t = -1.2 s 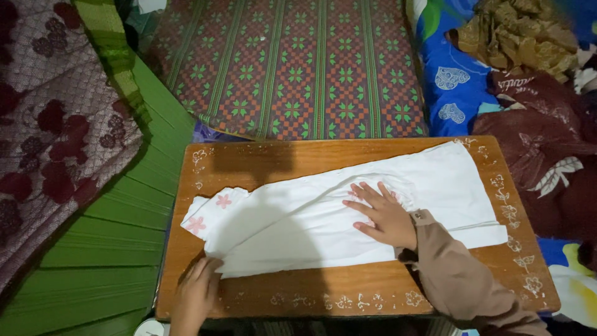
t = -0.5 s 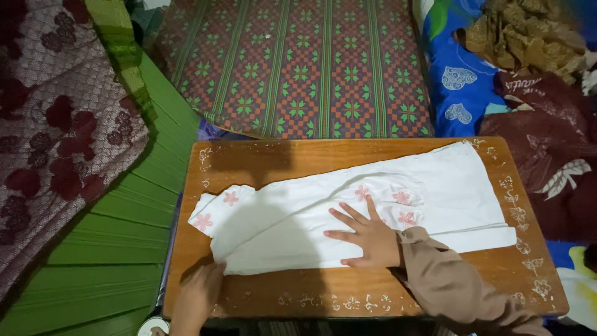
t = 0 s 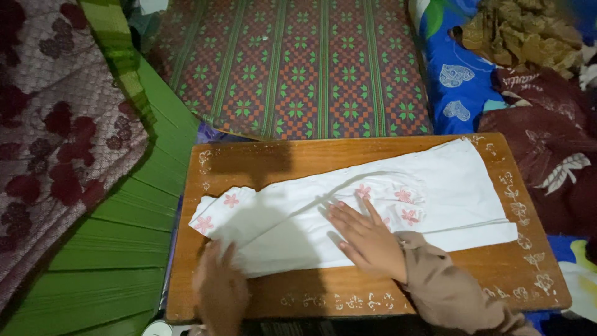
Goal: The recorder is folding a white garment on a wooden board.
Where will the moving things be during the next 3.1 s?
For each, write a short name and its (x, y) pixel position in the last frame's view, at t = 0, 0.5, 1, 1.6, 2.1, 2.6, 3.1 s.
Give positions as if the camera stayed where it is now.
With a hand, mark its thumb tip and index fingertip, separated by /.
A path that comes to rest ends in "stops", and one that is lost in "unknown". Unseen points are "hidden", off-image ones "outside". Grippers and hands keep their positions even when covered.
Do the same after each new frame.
white garment with pink flowers: (352, 211) (346, 215) (340, 211) (330, 212) (328, 212) (328, 210) (325, 213)
left hand: (241, 267)/(235, 244) (273, 251)/(262, 229) (231, 264)/(209, 263) (217, 259)/(207, 264) stops
right hand: (340, 246)/(327, 216) (343, 223)/(348, 191) (412, 225)/(402, 217) (470, 221)/(468, 214) (468, 212)/(464, 202) (478, 205)/(475, 196) (405, 237)/(391, 213)

